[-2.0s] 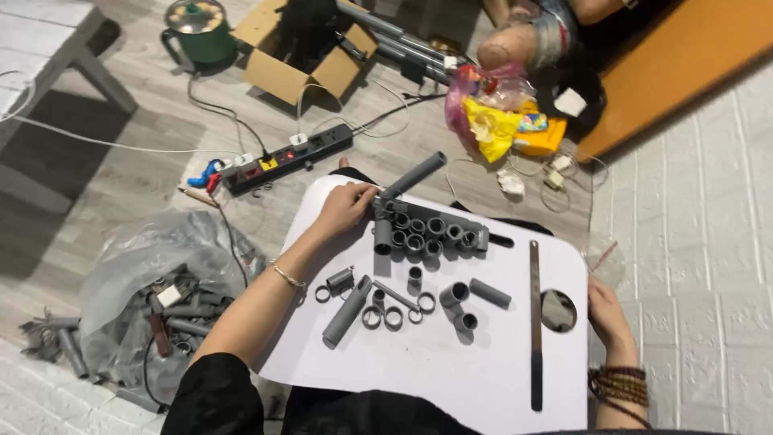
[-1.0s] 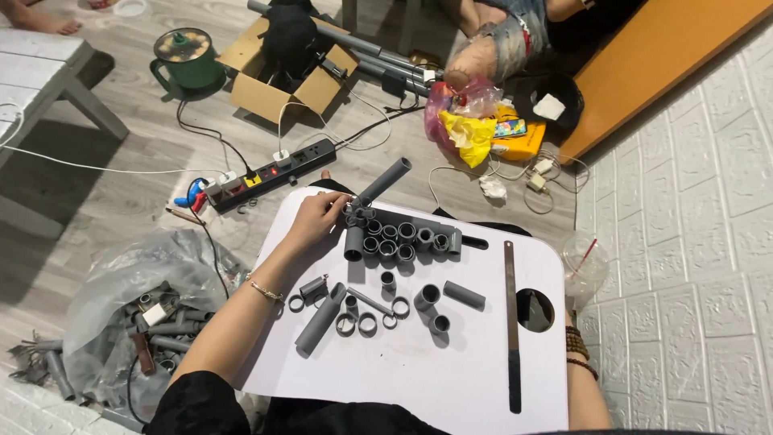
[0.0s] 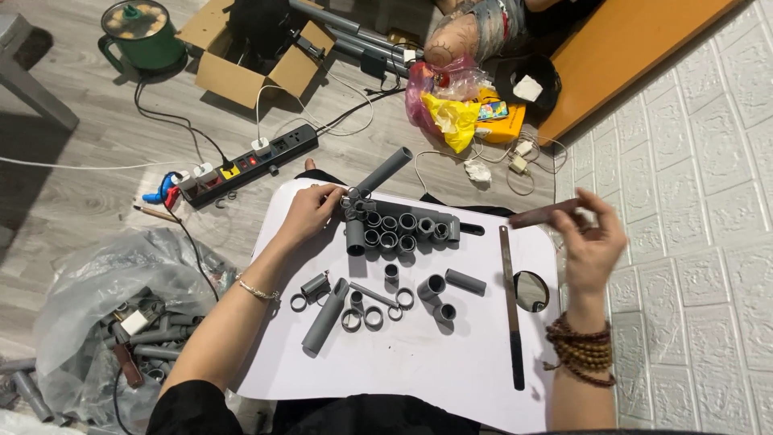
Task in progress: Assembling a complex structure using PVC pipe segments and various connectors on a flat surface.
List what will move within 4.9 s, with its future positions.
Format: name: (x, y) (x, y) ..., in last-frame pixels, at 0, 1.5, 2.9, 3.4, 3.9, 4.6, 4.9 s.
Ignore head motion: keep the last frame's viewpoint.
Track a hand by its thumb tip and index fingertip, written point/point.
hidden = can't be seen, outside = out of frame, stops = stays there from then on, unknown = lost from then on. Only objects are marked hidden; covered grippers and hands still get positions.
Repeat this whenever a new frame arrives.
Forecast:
brown metal tube: (546, 214) (490, 230) (479, 228) (477, 227) (485, 228) stops
right hand: (556, 211)/(579, 187) (476, 234)/(478, 219) (475, 241)/(477, 233) (466, 239)/(473, 221) (470, 235)/(476, 236) (471, 229)/(482, 240) (469, 227)/(481, 237)

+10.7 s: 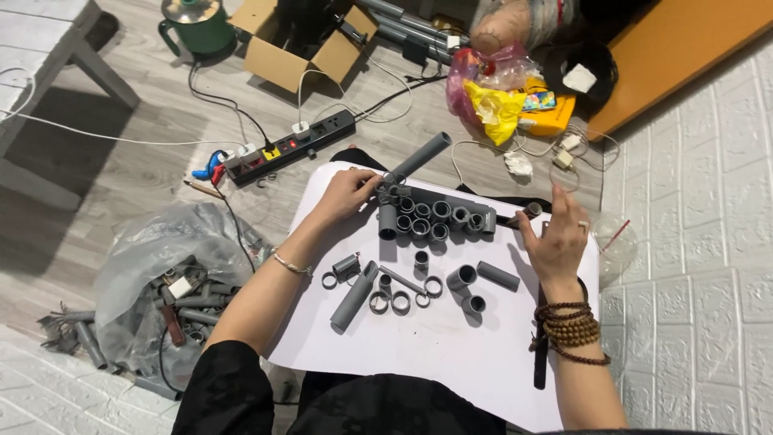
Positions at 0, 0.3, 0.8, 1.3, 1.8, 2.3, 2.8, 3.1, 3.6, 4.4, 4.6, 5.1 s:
wide short gray PVC pipe: (461, 278) (461, 278) (461, 278) (461, 278) (461, 278) (461, 278) (461, 278) (460, 274) (458, 234) stops
medium-length gray PVC pipe: (498, 275) (498, 275) (498, 275) (498, 275) (498, 275) (498, 275) (498, 275) hidden hidden (491, 258) (492, 249) (484, 231)
right hand: (517, 210)/(553, 185) (511, 211)/(538, 181) (512, 214)/(537, 185) (513, 214)/(523, 192) (514, 210)/(535, 185) (519, 208)/(538, 184) (504, 223)/(504, 213) (459, 287)/(460, 251) (462, 248)/(464, 218) (480, 272)/(487, 256) (482, 256)/(486, 243) (484, 238)/(493, 224)

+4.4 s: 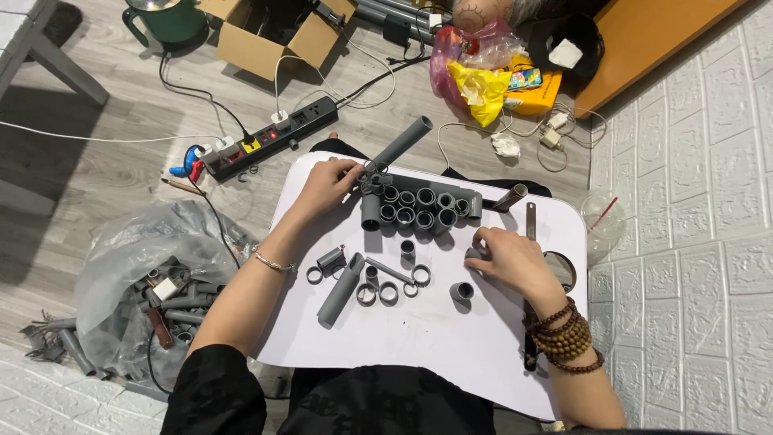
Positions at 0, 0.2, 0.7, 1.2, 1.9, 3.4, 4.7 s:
medium-length gray PVC pipe: (481, 249) (482, 239) (472, 222) (474, 226) (467, 243) (449, 258) (451, 263)
right hand: (470, 263)/(477, 246) (472, 247)/(476, 233) (473, 229)/(482, 214) (471, 237)/(475, 220) (464, 256)/(462, 238) (462, 265)/(458, 248) (465, 330)/(468, 278)

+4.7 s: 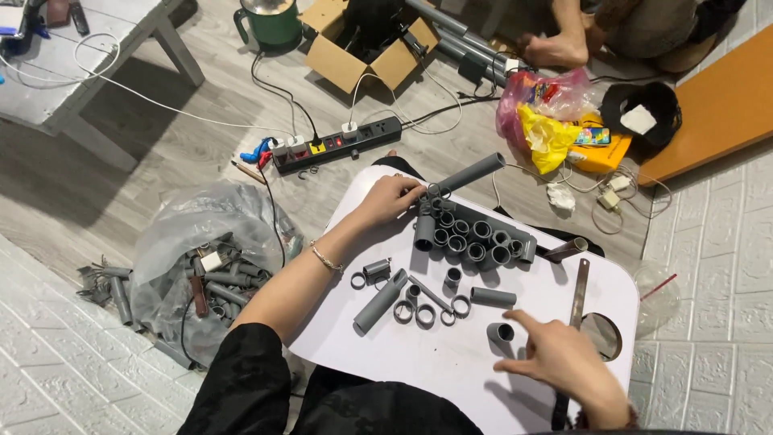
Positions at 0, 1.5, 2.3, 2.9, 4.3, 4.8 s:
short gray PVC pipe: (500, 332) (510, 252) (504, 255) (505, 257) (505, 251) (509, 252)
right hand: (495, 368)/(506, 317) (513, 263)/(519, 239) (509, 269)/(509, 243) (504, 271)/(506, 242) (492, 263)/(506, 244) (494, 262)/(511, 245)

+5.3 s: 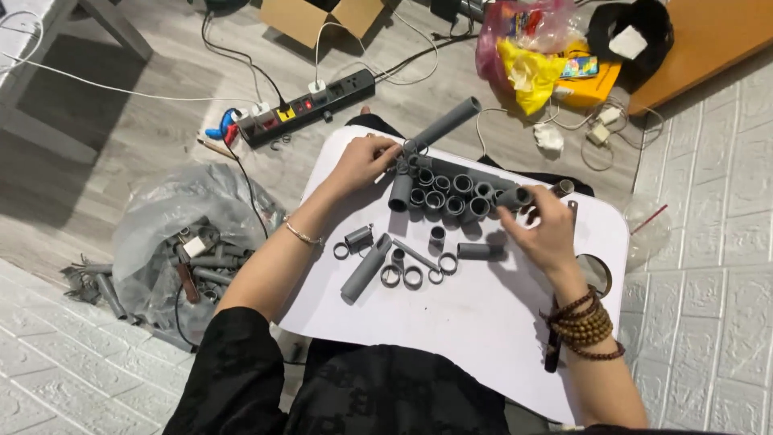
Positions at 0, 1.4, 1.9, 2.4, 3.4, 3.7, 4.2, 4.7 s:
short gray PVC pipe: (515, 197) (493, 219) (491, 218) (491, 218) (491, 218) (494, 216) (499, 204) (486, 208)
small narrow gray PVC pipe: (436, 236) (436, 236) (436, 236) (483, 208) (475, 255) stops
right hand: (497, 207)/(516, 191) (492, 223)/(508, 203) (437, 249)/(446, 216) (480, 218)/(490, 198) (490, 232)/(504, 215) (492, 225)/(503, 212) (493, 214)/(496, 187) (477, 220)/(473, 193)

